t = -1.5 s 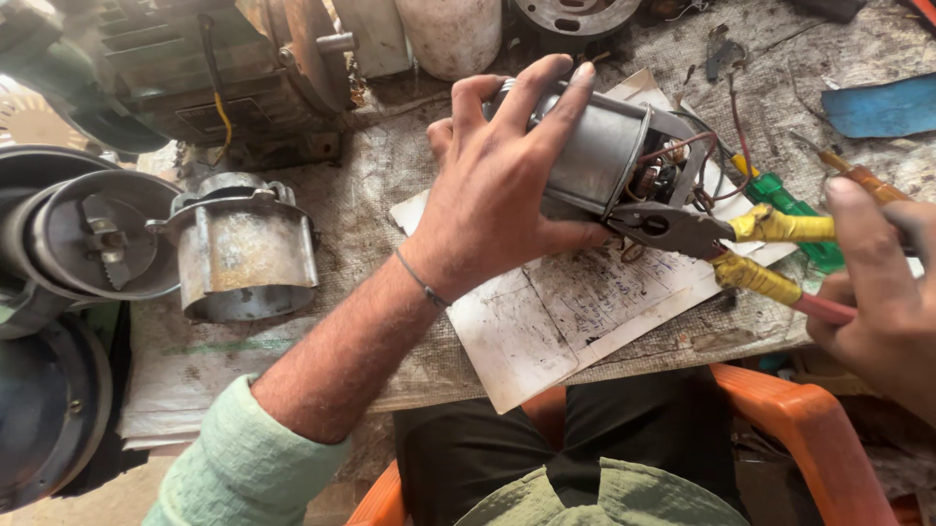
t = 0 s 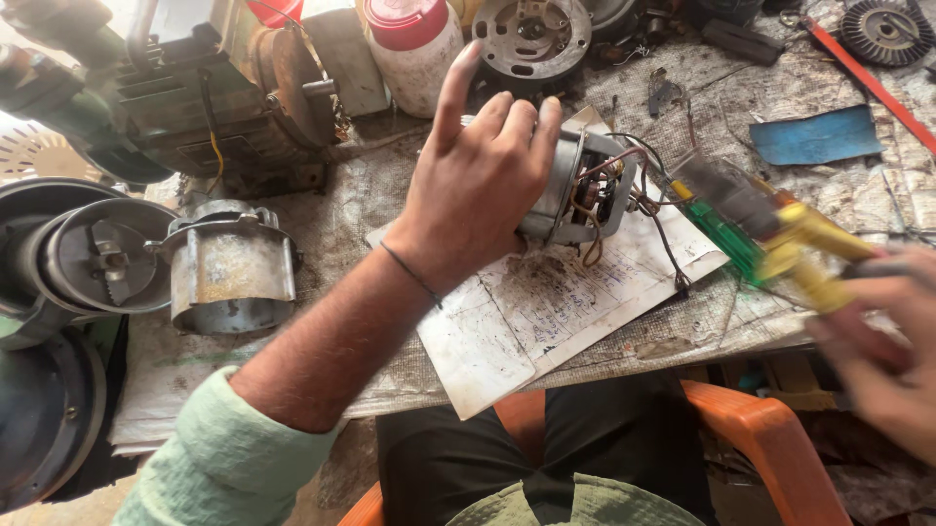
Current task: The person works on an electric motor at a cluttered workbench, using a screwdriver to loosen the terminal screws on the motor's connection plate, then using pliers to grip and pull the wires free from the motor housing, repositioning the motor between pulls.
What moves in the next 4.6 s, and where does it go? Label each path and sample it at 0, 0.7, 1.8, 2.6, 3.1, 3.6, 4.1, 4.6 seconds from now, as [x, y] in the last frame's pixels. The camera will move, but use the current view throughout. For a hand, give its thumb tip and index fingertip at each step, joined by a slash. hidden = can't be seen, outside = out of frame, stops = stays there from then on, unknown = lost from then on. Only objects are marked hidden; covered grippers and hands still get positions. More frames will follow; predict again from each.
silver electric motor with wires: [563, 186] [552, 210] [555, 171] [570, 177] [566, 167] [552, 168] [556, 186] [547, 218]
pliers with red and yellow handles: [797, 248] [657, 289] [684, 221] [695, 231] [871, 191] [842, 151] [821, 158] [821, 158]
green-handled screwdriver: [709, 224] [709, 224] [709, 224] [709, 224] [709, 224] [709, 224] [709, 224] [724, 211]
left hand: [509, 163]/[544, 98] [543, 268]/[580, 148] [540, 224]/[594, 121] [543, 233]/[597, 129] [535, 226]/[600, 120] [530, 223]/[595, 118] [530, 242]/[572, 130] [539, 270]/[562, 142]
right hand: [813, 323]/[838, 311] [745, 347]/[721, 318] [769, 267]/[750, 245] [818, 271]/[781, 196] [876, 260]/[862, 230] [833, 211]/[896, 166] [803, 209]/[842, 191] [748, 236]/[760, 197]

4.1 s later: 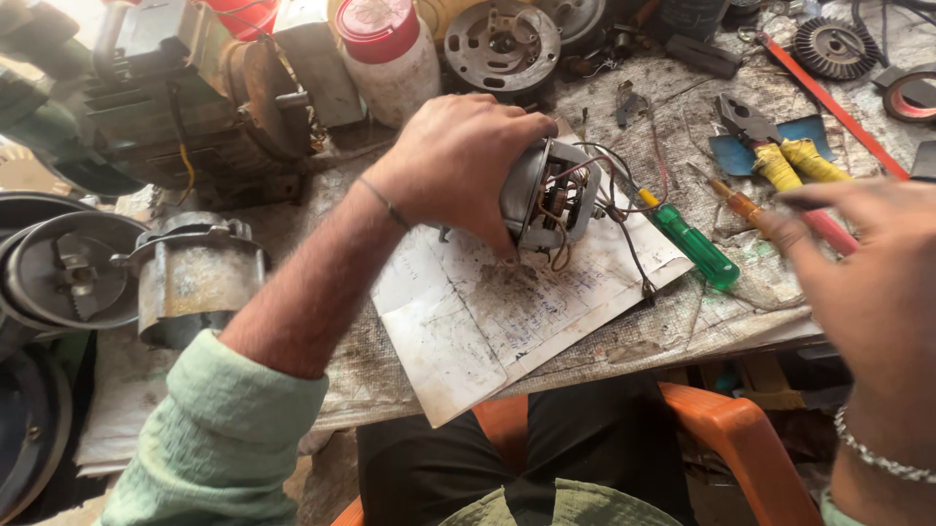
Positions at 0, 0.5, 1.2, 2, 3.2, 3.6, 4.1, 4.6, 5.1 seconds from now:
silver electric motor with wires: [529, 194] [520, 226] [521, 227] [477, 225] [533, 259] [526, 259] stops
green-handled screwdriver: [680, 234] [690, 218] [711, 188] [691, 193] stops
left hand: [506, 250]/[543, 141] [515, 278]/[532, 153] [493, 273]/[517, 153] [427, 246]/[479, 200] [544, 306]/[513, 236] [533, 306]/[513, 237] [529, 307]/[510, 240] [529, 310]/[510, 240] [535, 312]/[511, 242]
right hand: [765, 215]/[800, 198] [715, 241]/[726, 204] [731, 196]/[747, 143] [548, 310]/[580, 204] [618, 287]/[605, 201] [613, 293]/[600, 202] [610, 250]/[585, 191] [602, 282]/[581, 185] [621, 255]/[592, 182]

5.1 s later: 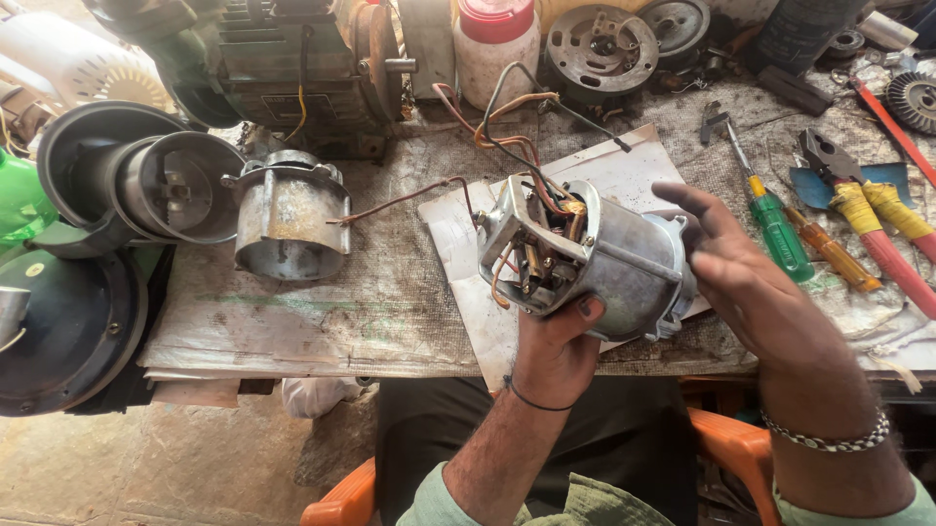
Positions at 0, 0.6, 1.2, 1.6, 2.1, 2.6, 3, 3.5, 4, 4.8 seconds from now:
silver electric motor with wires: [589, 259] [583, 259] [575, 252] [566, 227] [536, 228] [562, 262] [581, 280] [578, 262] [539, 238] [541, 264]
pliers with red and yellow handles: [863, 205] [863, 205] [863, 205] [858, 190] [853, 263] [772, 292] [782, 299] [764, 260] [751, 253] [748, 256]
left hand: [594, 306]/[575, 237] [590, 305]/[575, 238] [587, 297]/[564, 230] [613, 301]/[551, 187] [571, 306]/[522, 172] [565, 349]/[538, 175] [562, 379]/[567, 202] [565, 344]/[567, 176] [575, 296]/[504, 163] [564, 325]/[518, 186]
right hand: [691, 265]/[665, 194] [686, 280]/[652, 196] [818, 212]/[849, 178] [855, 226]/[886, 198] [824, 309]/[846, 278] [809, 304]/[786, 293] [818, 298]/[792, 295] [783, 230]/[761, 184] [817, 223]/[783, 184] [768, 216]/[774, 180]

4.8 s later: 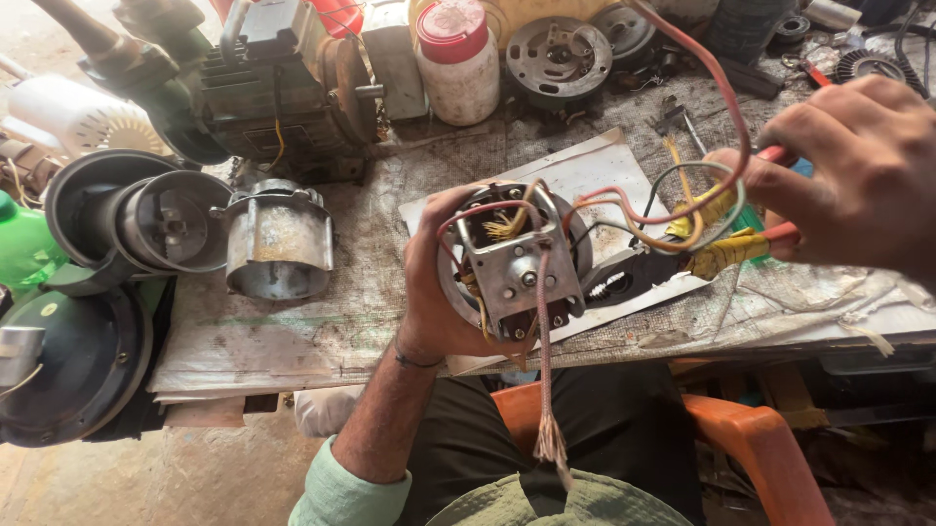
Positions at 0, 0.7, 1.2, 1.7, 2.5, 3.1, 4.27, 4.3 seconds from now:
silver electric motor with wires: [512, 266] [525, 270] [501, 253] [504, 220] [493, 190] [493, 177] [560, 216] [560, 216]
pliers with red and yellow handles: [699, 241] [694, 231] [691, 239] [687, 221] [604, 140] [628, 125] [703, 271] [703, 271]
left hand: [541, 322]/[482, 195] [552, 330]/[495, 193] [544, 302]/[456, 188] [548, 265]/[450, 167] [530, 272]/[418, 152] [512, 243]/[485, 149] [583, 285]/[527, 167] [582, 285]/[526, 168]
right hand: [733, 201]/[732, 166] [748, 208]/[711, 155] [748, 216]/[716, 171] [728, 213]/[729, 196] [543, 225]/[565, 174] [598, 188]/[615, 170] [748, 314]/[713, 272] [751, 311]/[712, 270]

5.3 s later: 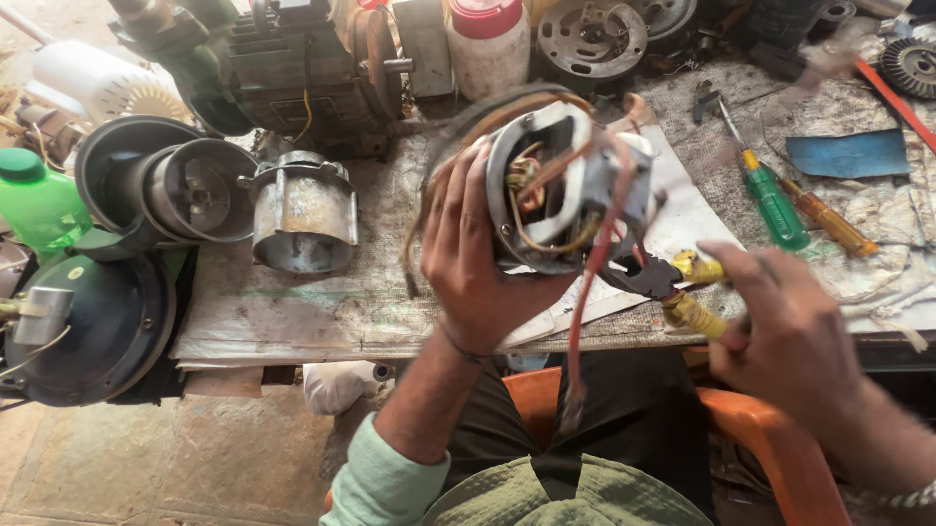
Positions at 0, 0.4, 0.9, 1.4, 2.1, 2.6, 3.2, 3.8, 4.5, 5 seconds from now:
silver electric motor with wires: [563, 187] [607, 215] [555, 179] [615, 222] [559, 181] [597, 205] [569, 168] [541, 140] [519, 150] [513, 155]
pliers with red and yellow handles: [690, 289] [719, 276] [689, 284] [716, 283] [685, 284] [696, 269] [690, 270] [697, 266] [830, 176] [911, 242]
left hand: [599, 234]/[487, 147] [618, 266]/[535, 146] [578, 220]/[462, 156] [620, 280]/[559, 143] [591, 209]/[476, 138] [584, 217]/[535, 134] [610, 212]/[495, 129] [589, 196]/[510, 125] [560, 179]/[489, 115] [548, 171]/[483, 119]
right hand: [732, 321]/[708, 242] [760, 275]/[727, 208] [733, 317]/[718, 241] [752, 270]/[722, 209] [733, 308]/[708, 231] [741, 265]/[709, 194] [743, 302]/[704, 224] [720, 303]/[753, 246] [833, 254]/[818, 231] [813, 295]/[829, 281]

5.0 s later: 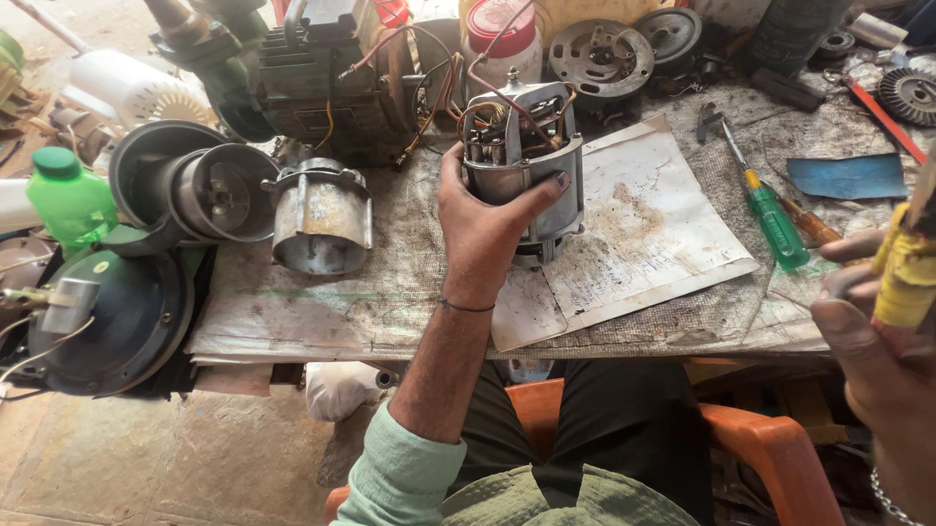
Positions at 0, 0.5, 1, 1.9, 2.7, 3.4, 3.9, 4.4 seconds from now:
silver electric motor with wires: [524, 168] [564, 169] [614, 176] [635, 155] [600, 165] [572, 181] [589, 200] [590, 206]
pliers with red and yellow handles: [910, 263] [835, 314] [696, 286] [712, 257] [926, 283] [763, 261] [746, 256] [738, 252]
left hand: [558, 185]/[496, 134] [447, 165]/[542, 128] [499, 159]/[599, 122] [525, 131]/[616, 92] [661, 200]/[556, 143] [617, 239]/[512, 136] [632, 262]/[534, 163] [616, 297]/[560, 147]
right hand: [814, 312]/[830, 300] [756, 307]/[848, 272] [695, 302]/[748, 273] [712, 278]/[743, 258] [817, 274]/[881, 252] [780, 319]/[795, 286] [794, 297]/[763, 265] [817, 257]/[763, 192]

